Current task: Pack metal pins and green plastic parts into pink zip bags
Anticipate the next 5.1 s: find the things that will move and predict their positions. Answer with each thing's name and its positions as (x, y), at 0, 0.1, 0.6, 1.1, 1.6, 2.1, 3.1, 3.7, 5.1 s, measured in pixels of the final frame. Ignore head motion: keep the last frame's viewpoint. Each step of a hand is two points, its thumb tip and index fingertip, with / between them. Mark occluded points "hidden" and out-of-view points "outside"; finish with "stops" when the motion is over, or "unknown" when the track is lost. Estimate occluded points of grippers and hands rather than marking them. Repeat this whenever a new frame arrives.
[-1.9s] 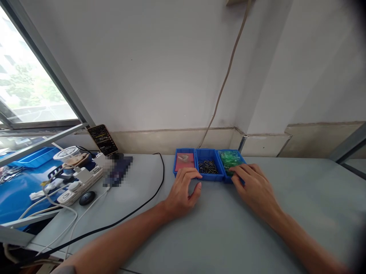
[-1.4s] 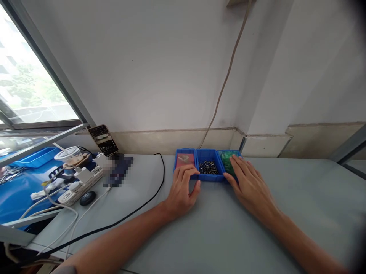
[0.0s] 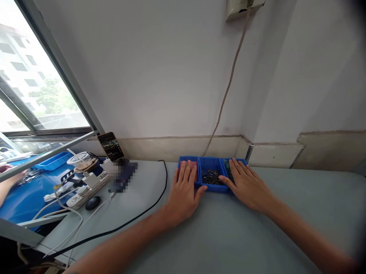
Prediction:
blue plastic bin: (188, 167) (188, 167) (188, 167) (188, 172) (186, 174) (186, 175) (183, 178) (183, 177) (181, 175)
stack of pink zip bags: (189, 170) (189, 170) (189, 170) (189, 170) (187, 178) (187, 178) (183, 180) (184, 178) (179, 220)
left hand: (205, 187)/(197, 166) (203, 181)/(195, 162) (199, 173)/(195, 163) (196, 167)/(194, 170) (194, 162)/(192, 172) (193, 164)/(190, 167) (192, 160)/(187, 170) (192, 157)/(188, 167) (199, 169)/(188, 190)
right hand: (219, 177)/(230, 161) (219, 177)/(229, 162) (218, 176)/(226, 165) (218, 175)/(226, 167) (219, 175)/(225, 163) (220, 175)/(226, 163) (220, 175)/(224, 164) (220, 175)/(224, 165) (221, 175)/(224, 167)

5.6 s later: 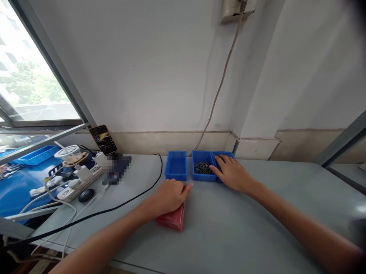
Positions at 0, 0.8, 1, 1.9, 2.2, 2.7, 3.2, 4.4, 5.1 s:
blue plastic bin: (204, 165) (204, 165) (204, 165) (204, 165) (204, 165) (204, 165) (204, 165) (216, 190) (213, 183)
blue plastic bin: (225, 165) (225, 165) (225, 165) (232, 170) (236, 170) stops
stack of pink zip bags: (173, 213) (172, 207) (176, 205) (172, 202) (172, 200) (171, 197) (170, 199) (165, 193) (165, 193)
pile of metal pins: (202, 168) (202, 168) (202, 168) (202, 168) (202, 168) (202, 168) (202, 168) (217, 195) (214, 189)
left hand: (193, 184)/(182, 199) (193, 187)/(189, 185) (188, 234)/(195, 187) (174, 219)/(183, 196) (173, 216)/(184, 195) (173, 213)/(183, 192) (169, 218)/(180, 195) (213, 231)/(211, 198) (202, 207)/(203, 209)
right hand: (211, 166)/(215, 157) (212, 166)/(215, 157) (212, 166)/(214, 158) (219, 172)/(220, 162) (223, 169)/(224, 161) (220, 167)/(223, 154) (210, 180)/(209, 178) (229, 199)/(235, 197) (223, 184)/(225, 182)

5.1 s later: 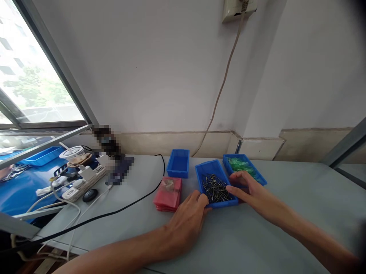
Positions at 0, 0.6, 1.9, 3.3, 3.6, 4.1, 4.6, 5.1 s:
blue plastic bin: (216, 183) (213, 174) (207, 170) (202, 163) stops
pile of metal pins: (217, 190) (215, 180) (212, 211) (203, 209) (203, 209) (206, 209) (209, 210) (211, 205)
left hand: (205, 207)/(207, 210) (212, 217)/(209, 195) (216, 222)/(216, 198) (193, 196)/(198, 182) outside (199, 268)/(208, 229) (215, 242)/(213, 204) (222, 227)/(213, 196)
right hand: (226, 184)/(228, 182) (220, 174)/(218, 167) (218, 182)/(211, 163) (244, 192)/(232, 182) outside/(222, 220) (227, 256)/(218, 205) (215, 239)/(203, 186) (215, 222)/(205, 186)

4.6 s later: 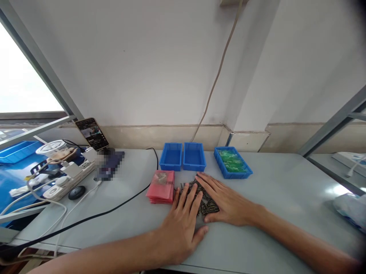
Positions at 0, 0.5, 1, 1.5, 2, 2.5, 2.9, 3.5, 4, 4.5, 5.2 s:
pile of metal pins: (201, 200) (203, 195) (203, 196) (203, 190) (203, 191) (204, 191) (203, 194) (198, 190) (196, 192) (197, 194) (192, 188)
left hand: (206, 228)/(204, 194) (212, 214)/(205, 187) (212, 213)/(205, 189) (208, 209)/(205, 192) (208, 208)/(207, 193) (209, 208)/(207, 193) (207, 215)/(204, 188) (199, 204)/(200, 186) (204, 231)/(205, 204) (200, 213)/(190, 185) (183, 172)/(179, 157)
right hand: (206, 225)/(196, 178) (206, 210)/(197, 178) (213, 209)/(202, 181) (211, 201)/(205, 184) (208, 200)/(203, 184) (208, 200)/(204, 184) (210, 200)/(206, 183) (208, 193)/(208, 191) (212, 191)/(210, 186) (198, 237)/(199, 185) (199, 188)/(199, 166)

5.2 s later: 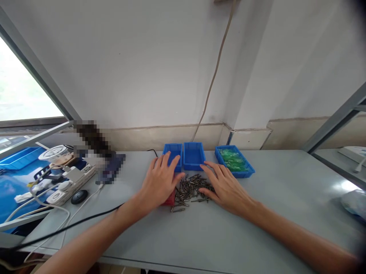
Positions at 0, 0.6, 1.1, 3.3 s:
bunch of green plastic parts: (234, 161) (234, 161) (226, 157) (232, 161)
left hand: (184, 174)/(179, 159) (181, 167)/(183, 159) (181, 174)/(182, 164) (180, 176)/(181, 165)
right hand: (200, 189)/(199, 167) (199, 179)/(196, 161) (225, 161)/(220, 155) (236, 171)/(219, 152)

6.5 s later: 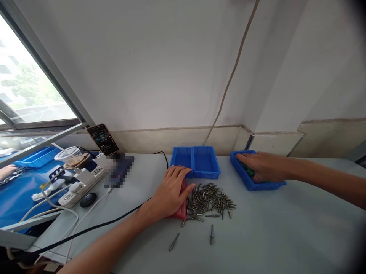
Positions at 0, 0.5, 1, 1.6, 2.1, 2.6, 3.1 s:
blue plastic bin: (256, 170) (258, 170) (246, 167) (232, 163) stops
bunch of green plastic parts: (250, 169) (252, 169) (242, 167) (230, 164) (231, 164) (230, 153) (252, 190)

